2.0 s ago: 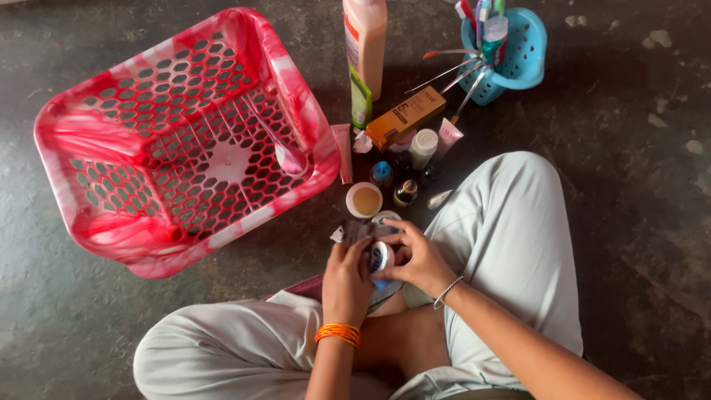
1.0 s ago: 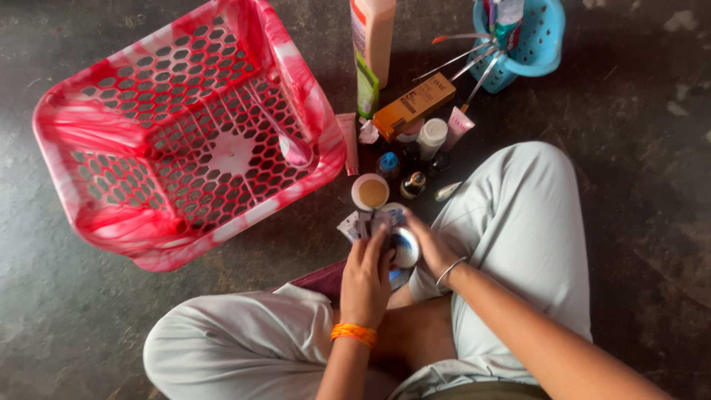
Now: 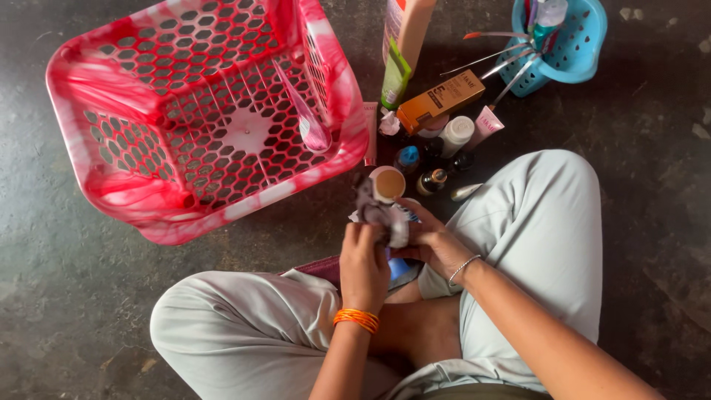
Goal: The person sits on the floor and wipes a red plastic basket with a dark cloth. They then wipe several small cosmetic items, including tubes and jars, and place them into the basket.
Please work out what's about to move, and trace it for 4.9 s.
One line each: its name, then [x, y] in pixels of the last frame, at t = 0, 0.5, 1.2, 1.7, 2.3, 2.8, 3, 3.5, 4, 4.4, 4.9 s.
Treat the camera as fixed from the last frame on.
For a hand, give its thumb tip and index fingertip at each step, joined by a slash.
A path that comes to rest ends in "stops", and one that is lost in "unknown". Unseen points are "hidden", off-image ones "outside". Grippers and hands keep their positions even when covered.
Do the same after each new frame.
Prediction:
dark cloth: [373, 206] [405, 222] [389, 225] [385, 230] [371, 226] [356, 221] [395, 229] [360, 222] [359, 216] [362, 240] [367, 249]
small jar with white and blue lid: [400, 227] [406, 234] [414, 241] [415, 232] [384, 248] [378, 239] [379, 238] [382, 235] [368, 239] [375, 238] [385, 236]
left hand: [379, 245]/[382, 229] [405, 264]/[418, 251] [383, 259]/[391, 242] [383, 266]/[392, 244] [365, 241]/[363, 227] [360, 236]/[353, 227] [388, 252]/[386, 242] [362, 230]/[356, 221] [382, 237]/[359, 224] [395, 246]/[371, 221] [394, 247]/[386, 238]
right hand: [412, 234]/[401, 206] [425, 210]/[401, 219] [419, 219]/[400, 234] [418, 210]/[401, 218] [400, 231]/[387, 235] [395, 246]/[387, 227] [403, 248]/[400, 228] [395, 252]/[391, 220] [388, 262]/[385, 237] [391, 256]/[381, 225] [391, 252]/[381, 230]

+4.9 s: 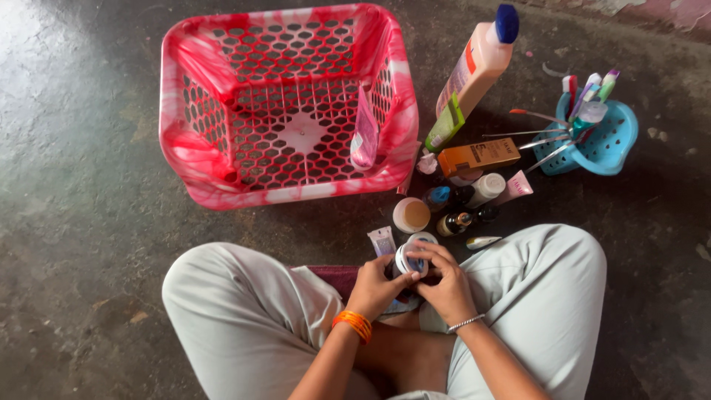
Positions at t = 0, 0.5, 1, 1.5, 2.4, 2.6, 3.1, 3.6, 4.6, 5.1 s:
dark cloth: [391, 269] [390, 255] [388, 263] [431, 245] [441, 251] [402, 230] [425, 243] [436, 244] [418, 226] [454, 243]
small jar with white and blue lid: [410, 261] [411, 254] [411, 257] [403, 248] [402, 250] [409, 262] hidden hidden [440, 264] [457, 267]
left hand: [418, 273]/[409, 264] [411, 270]/[396, 241] [411, 270]/[401, 253] [420, 274]/[426, 257] [426, 279]/[431, 266] [404, 251]/[410, 239] [420, 268]/[427, 254] [430, 287]/[434, 253] [437, 286]/[429, 246] [450, 313]/[445, 268]
right hand: [412, 277]/[408, 254] [413, 276]/[423, 235] [412, 276]/[418, 235] [412, 268]/[441, 226] [414, 265]/[445, 222] [405, 279]/[441, 224] [411, 271]/[437, 226] [436, 259]/[426, 255] [459, 243]/[435, 247] [472, 248]/[441, 245]

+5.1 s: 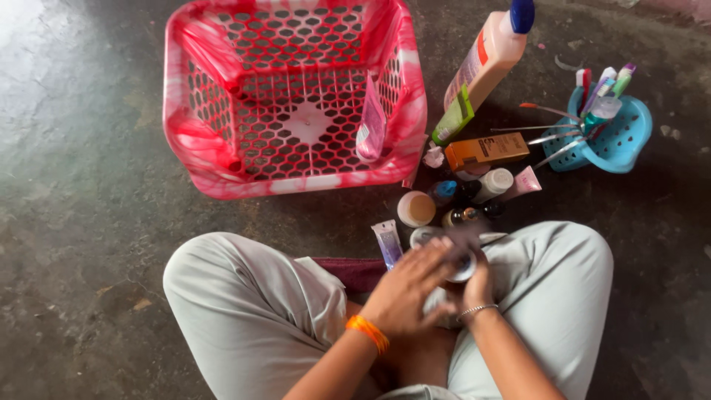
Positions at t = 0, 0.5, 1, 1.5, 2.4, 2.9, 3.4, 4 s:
dark cloth: [461, 240] [436, 218] [463, 251] [426, 213] [389, 216] [392, 219] [374, 233] [368, 233]
small jar with white and blue lid: [461, 264] [442, 260] [443, 241] [434, 256] [421, 261] [416, 240] [340, 162] [308, 144]
left hand: [455, 311]/[451, 265] [437, 287]/[438, 249] [456, 311]/[457, 270] [428, 274]/[429, 242] [393, 249]/[398, 234] [389, 251]/[395, 234] [371, 241]/[370, 227] [363, 238]/[364, 226]
right hand: [477, 246]/[446, 242] [460, 240]/[438, 240] [469, 238]/[439, 237] [452, 237]/[430, 231] [415, 272]/[421, 233] [417, 244]/[420, 216] [321, 189]/[317, 142] [290, 166]/[311, 164]

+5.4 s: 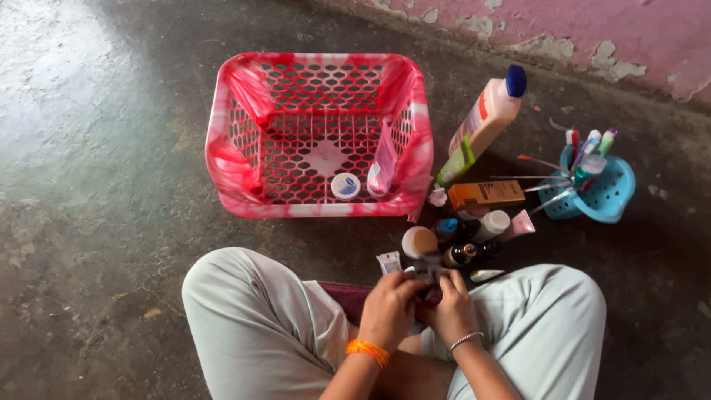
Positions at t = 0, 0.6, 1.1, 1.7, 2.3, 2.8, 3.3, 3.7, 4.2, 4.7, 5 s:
dark cloth: [429, 273] [413, 269] [433, 288] [394, 267] [424, 264] [414, 293] [425, 267] [405, 274] [404, 281] [406, 278] [428, 275]
left hand: [413, 296]/[424, 281] [410, 293]/[418, 277] [418, 307]/[432, 297] [396, 281]/[397, 266] [407, 289]/[425, 265] [415, 295]/[420, 267] [410, 300]/[431, 271] [406, 287]/[407, 258] [401, 283]/[407, 261] [408, 289]/[411, 260] [413, 308]/[436, 279]
right hand: [418, 298]/[434, 273] [417, 304]/[432, 273] [421, 309]/[419, 281] [415, 302]/[422, 271] [425, 298]/[433, 269] [424, 288]/[434, 264] [431, 286]/[437, 269] [437, 277]/[446, 259] [411, 295]/[420, 286] [436, 271]/[417, 272] [446, 270]/[412, 271]

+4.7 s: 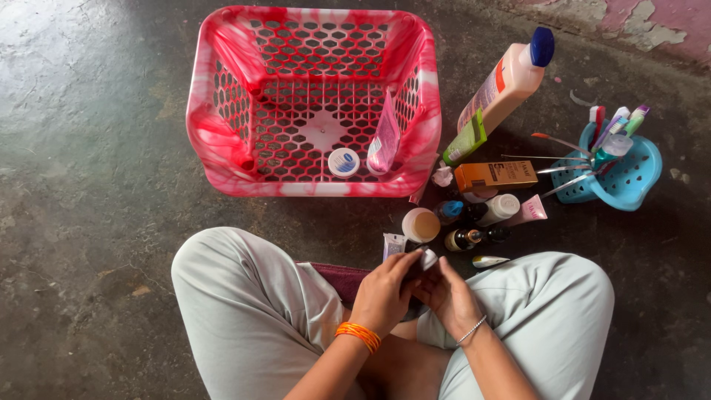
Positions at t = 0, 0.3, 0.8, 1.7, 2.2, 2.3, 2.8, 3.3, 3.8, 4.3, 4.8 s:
dark cloth: [413, 270] [438, 265] [416, 260] [425, 261] [402, 264] [394, 267] [395, 267] [399, 258] [397, 271] [400, 267] [411, 278]
small jar with white and blue lid: [428, 260] [426, 263] [442, 269] [432, 258] [418, 265] [410, 269] [409, 259] [409, 276] [419, 262] [415, 271] [426, 271]
left hand: [414, 282]/[419, 251] [419, 301]/[446, 271] [415, 304]/[429, 275] [409, 294]/[428, 258] [398, 274]/[400, 249] [392, 271]/[396, 247] [397, 271]/[392, 248] [393, 267]/[398, 246] [401, 273]/[400, 257] [399, 273]/[407, 254] [399, 286]/[414, 276]
right hand: [444, 259]/[424, 259] [456, 257]/[418, 257] [465, 255]/[435, 244] [440, 263]/[424, 256] [440, 269]/[422, 254] [421, 277]/[413, 259] [418, 277]/[421, 259] [415, 288]/[413, 258] [421, 272]/[431, 248] [430, 258]/[410, 258] [447, 254]/[412, 259]

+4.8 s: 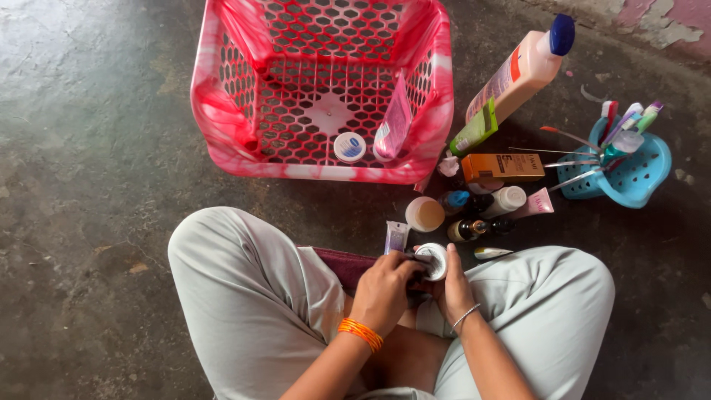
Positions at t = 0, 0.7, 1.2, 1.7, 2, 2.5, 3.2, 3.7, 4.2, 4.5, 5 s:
dark cloth: [418, 267] [401, 268] [411, 238] [409, 243] [424, 255] [383, 231] [378, 239] [379, 243] [370, 237] [352, 222] [401, 246]
small jar with white and blue lid: [431, 261] [424, 260] [422, 258] [415, 266] [432, 261] [406, 249] [314, 145] [318, 146] [324, 143] stops
left hand: [405, 275]/[420, 265] [391, 260]/[397, 245] [405, 263]/[418, 241] [402, 257]/[414, 230] [409, 268]/[423, 246] [381, 239]/[382, 226] [373, 243]/[373, 229] [372, 245]/[373, 232] [357, 231]/[355, 220] [347, 226]/[342, 217] [387, 249]/[393, 229]
right hand: [453, 245]/[417, 249] [421, 258]/[429, 241] [432, 257]/[422, 241] [426, 265]/[416, 247] [440, 256]/[425, 244] [408, 245]/[401, 230] [305, 147]/[288, 122] [337, 151]/[305, 145] [338, 149]/[319, 137] [403, 251]/[398, 241] [395, 271]/[408, 252]

